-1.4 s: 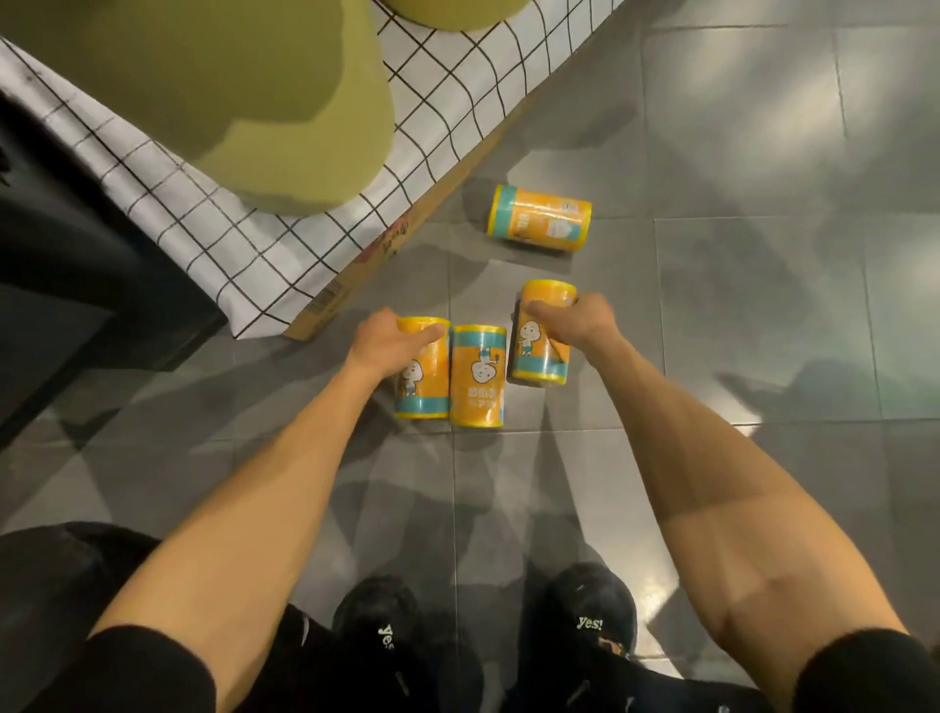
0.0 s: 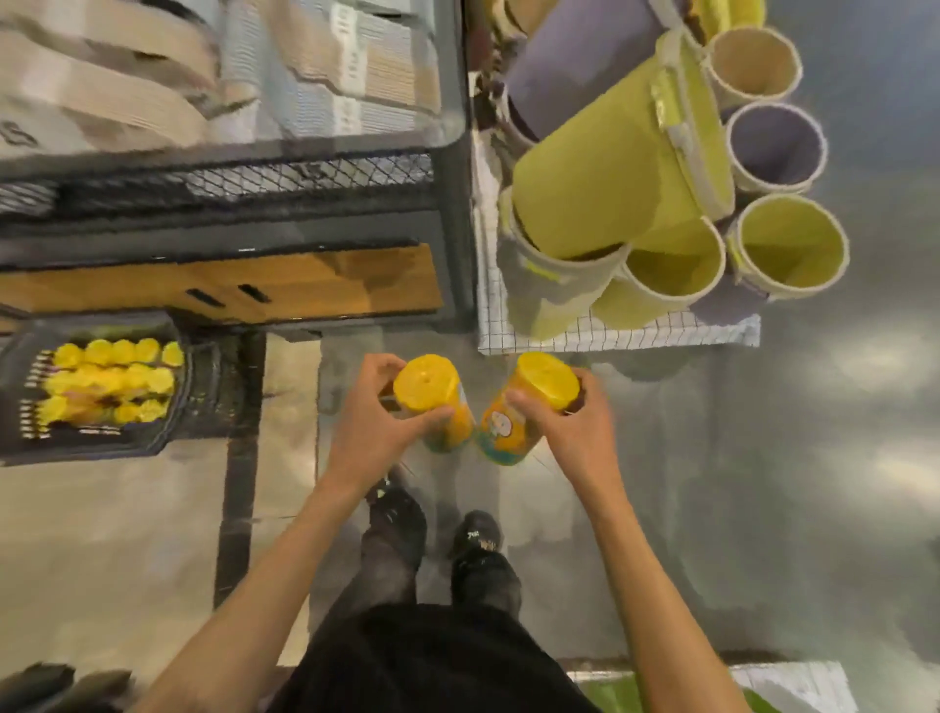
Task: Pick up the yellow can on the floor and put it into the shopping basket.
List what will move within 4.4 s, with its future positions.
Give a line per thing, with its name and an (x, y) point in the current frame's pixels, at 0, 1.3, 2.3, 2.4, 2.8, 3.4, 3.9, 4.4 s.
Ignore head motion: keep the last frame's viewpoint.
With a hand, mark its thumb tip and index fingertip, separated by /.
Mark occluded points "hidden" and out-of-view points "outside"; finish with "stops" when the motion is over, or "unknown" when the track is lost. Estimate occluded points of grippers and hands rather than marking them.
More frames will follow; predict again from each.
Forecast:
yellow can with teal band: (433, 400) outside outside outside outside (63, 403) (86, 403) (14, 400)
yellow can with teal band: (526, 407) outside outside outside outside (74, 403) (100, 402) (52, 400)
left hand: (452, 414)/(410, 371) outside outside outside outside (63, 418)/(62, 392) (86, 413)/(84, 390) (9, 396)/(14, 383)
right hand: (510, 396)/(545, 374) outside outside outside outside/(4, 398) (75, 409)/(93, 394) (99, 415)/(119, 390) (59, 401)/(83, 386)

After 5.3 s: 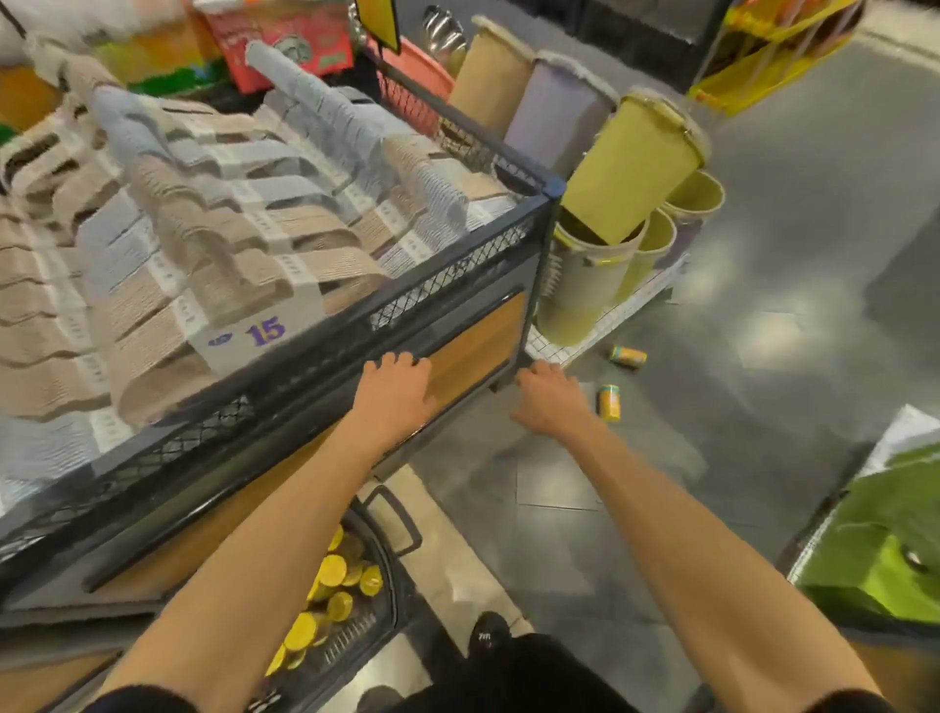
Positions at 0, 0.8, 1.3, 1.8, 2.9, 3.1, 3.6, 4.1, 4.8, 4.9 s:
yellow can with teal band: (609, 403) (609, 403) (609, 403) (609, 403) (609, 403) (609, 403) (611, 403) (609, 405) (675, 344) (695, 327)
yellow can with teal band: (629, 356) (629, 356) (629, 356) (629, 356) (629, 356) (629, 356) (625, 357) (623, 360) (704, 312) (728, 296)
left hand: (430, 395)/(420, 370) (674, 293)/(662, 275) (734, 234)/(718, 220) (740, 218)/(718, 209) (652, 343)/(638, 345) (632, 364)/(623, 366) (618, 388)/(601, 389) (620, 389)/(602, 395) (684, 320)/(663, 328) (704, 304)/(681, 308)
right hand: (510, 408)/(519, 379) (745, 328)/(760, 316) (794, 252)/(802, 242) (787, 223)/(781, 215) (670, 323)/(667, 317) (648, 341)/(645, 335) (621, 354)/(620, 345) (613, 362)/(616, 349) (694, 304)/(693, 294) (719, 285)/(718, 276)

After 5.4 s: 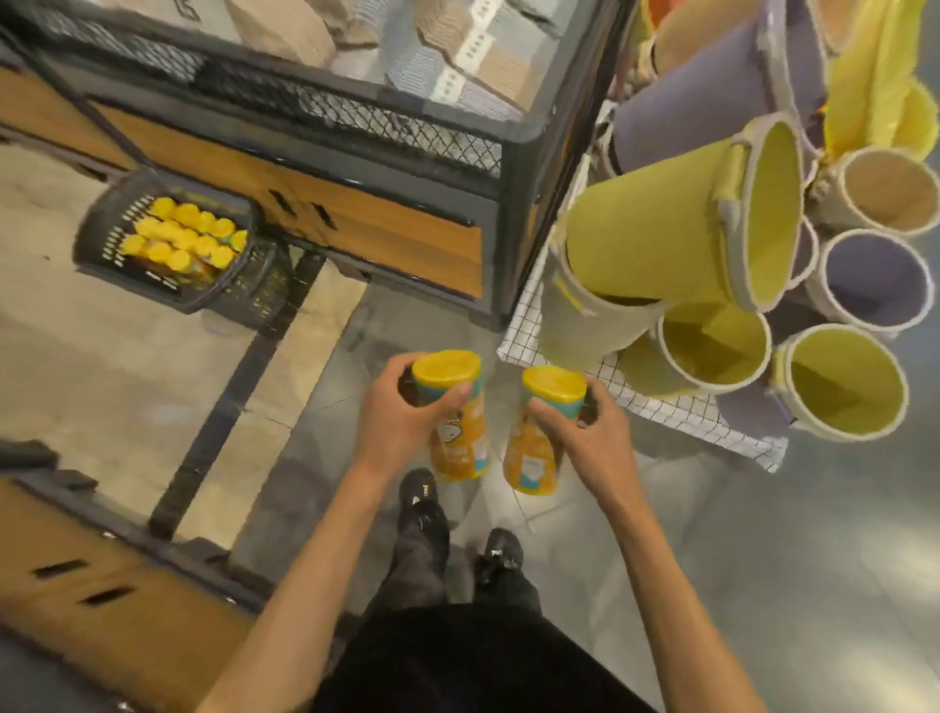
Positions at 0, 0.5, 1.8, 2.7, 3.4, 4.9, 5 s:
yellow can with teal band: (454, 415) (229, 393) (16, 250) (134, 254) (228, 294) (258, 314) (258, 314)
yellow can with teal band: (542, 429) (321, 360) (38, 165) (135, 224) (221, 276) (252, 296) (252, 296)
left hand: (472, 389)/(440, 361) (148, 374)/(129, 348) outside (39, 204)/(45, 182) (167, 261)/(174, 241) (122, 229)/(131, 216) (109, 219)/(117, 205)
right hand: (532, 403)/(555, 381) (272, 348)/(291, 303) outside (63, 205)/(107, 188) (180, 259)/(201, 254) (172, 237)/(193, 229) (165, 229)/(187, 220)

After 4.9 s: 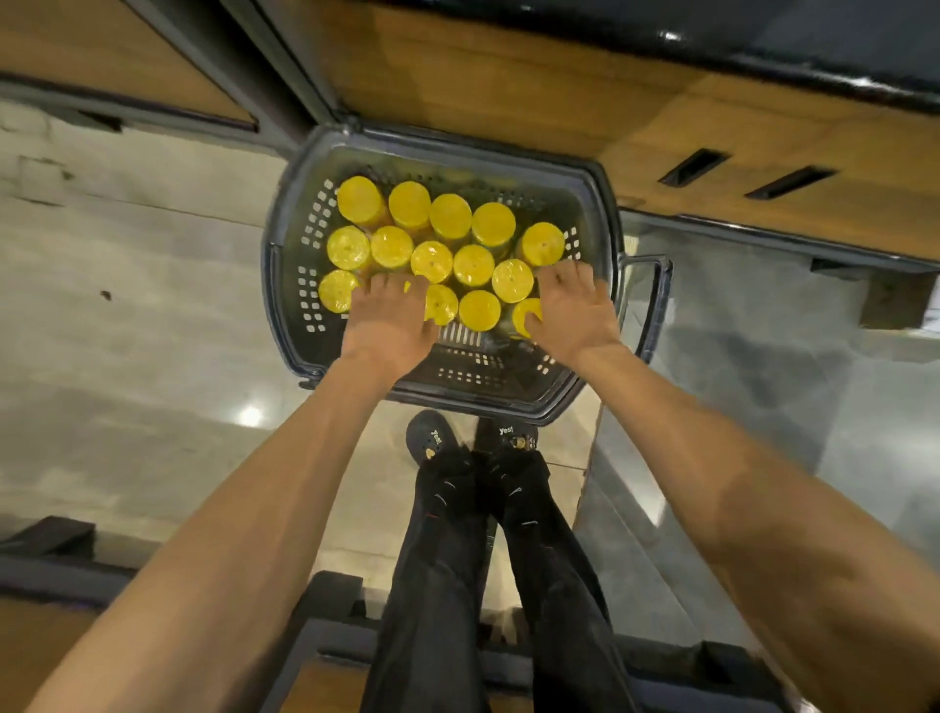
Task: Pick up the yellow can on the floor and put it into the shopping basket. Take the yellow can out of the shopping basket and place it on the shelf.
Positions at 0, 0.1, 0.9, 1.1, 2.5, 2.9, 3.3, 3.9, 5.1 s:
black plastic shopping basket: (441, 272) (441, 272) (448, 282) (448, 286) (230, 359) outside outside outside outside
left hand: (429, 322)/(418, 281) (420, 317)/(406, 275) (271, 227)/(246, 224) (275, 221)/(256, 227) outside outside outside outside outside
right hand: (527, 313)/(547, 279) (536, 310)/(557, 273) (595, 282)/(628, 283) (593, 290)/(605, 305) (423, 206)/(468, 277) outside/(14, 184) outside outside outside

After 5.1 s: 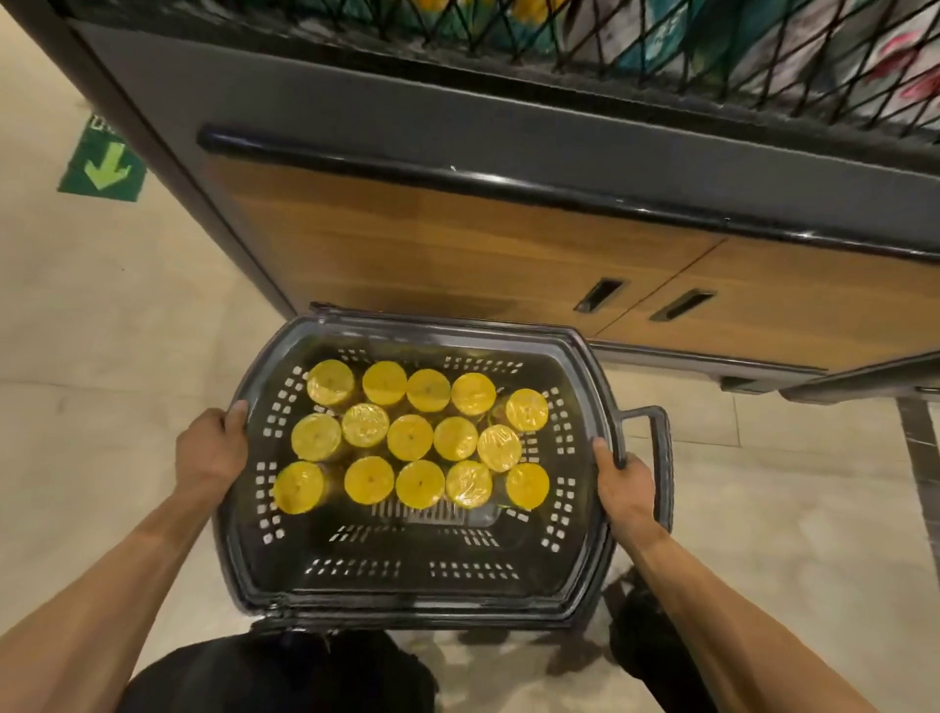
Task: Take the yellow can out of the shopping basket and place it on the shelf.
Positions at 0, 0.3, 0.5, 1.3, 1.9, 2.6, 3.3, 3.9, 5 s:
yellow can with teal band: (468, 484) (468, 484) (468, 484) (468, 484) (468, 484) (479, 481) (476, 486) (469, 509) hidden
yellow can with teal band: (524, 485) (524, 485) (524, 485) (524, 485) (524, 485) (522, 480) (520, 482) (598, 489) hidden
black plastic shopping basket: (417, 470) (415, 469) (420, 466) (420, 434) stops
left hand: (237, 402)/(232, 442) (237, 404)/(229, 447) (240, 417)/(228, 454) (314, 467)/(298, 443) (434, 500)/(418, 466) (489, 499)/(472, 456) (480, 514)/(460, 471) (511, 538)/(434, 467) unknown
right hand: (595, 438)/(596, 470) (591, 437)/(592, 463) (597, 439)/(594, 466) (577, 465)/(584, 440) (563, 487)/(566, 457) (508, 493)/(533, 453) (507, 498)/(535, 462) (577, 519)/(607, 492) unknown

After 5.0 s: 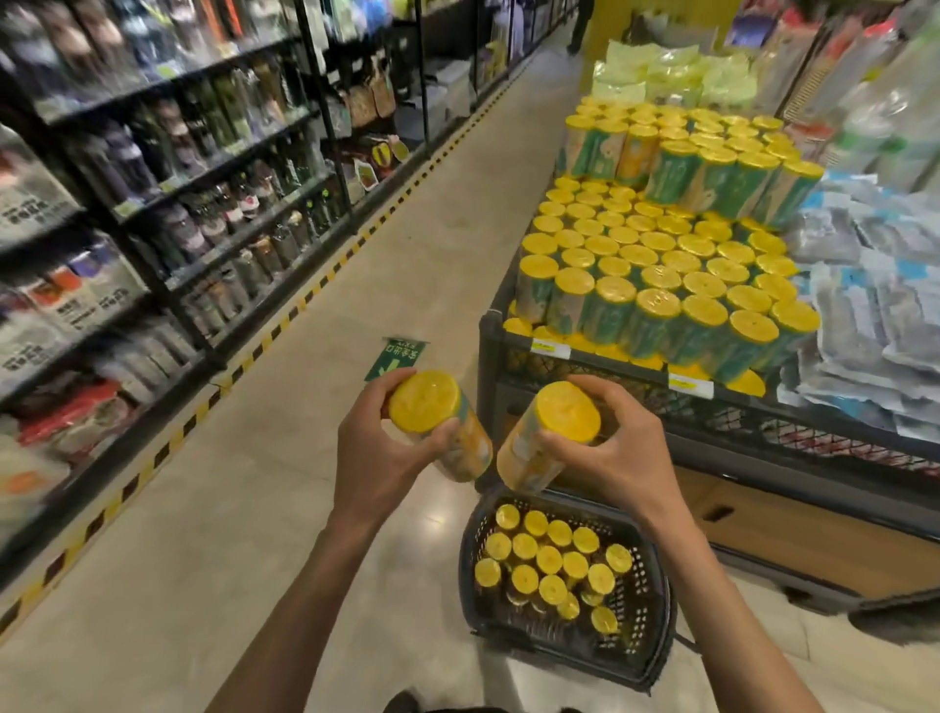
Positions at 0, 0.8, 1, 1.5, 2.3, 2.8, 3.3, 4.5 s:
yellow can with teal band: (441, 425) (348, 304) (368, 260) (420, 185) (533, 125) (591, 132) (606, 143) hidden
yellow can with teal band: (548, 435) (432, 308) (442, 268) (466, 191) (566, 123) (616, 122) (628, 131) (618, 114)
left hand: (458, 423)/(416, 371) (363, 299)/(345, 264) (383, 260)/(370, 230) (432, 190)/(426, 166) (543, 125)/(549, 110) (598, 134)/(605, 117) (611, 147)/(618, 129) (602, 133)/(617, 122)
right hand: (540, 438)/(568, 377) (425, 307)/(457, 271) (433, 273)/(462, 241) (464, 202)/(493, 181) (566, 138)/(601, 128) (615, 139)/(638, 127) (626, 149)/(646, 135) (631, 164)/(658, 159)

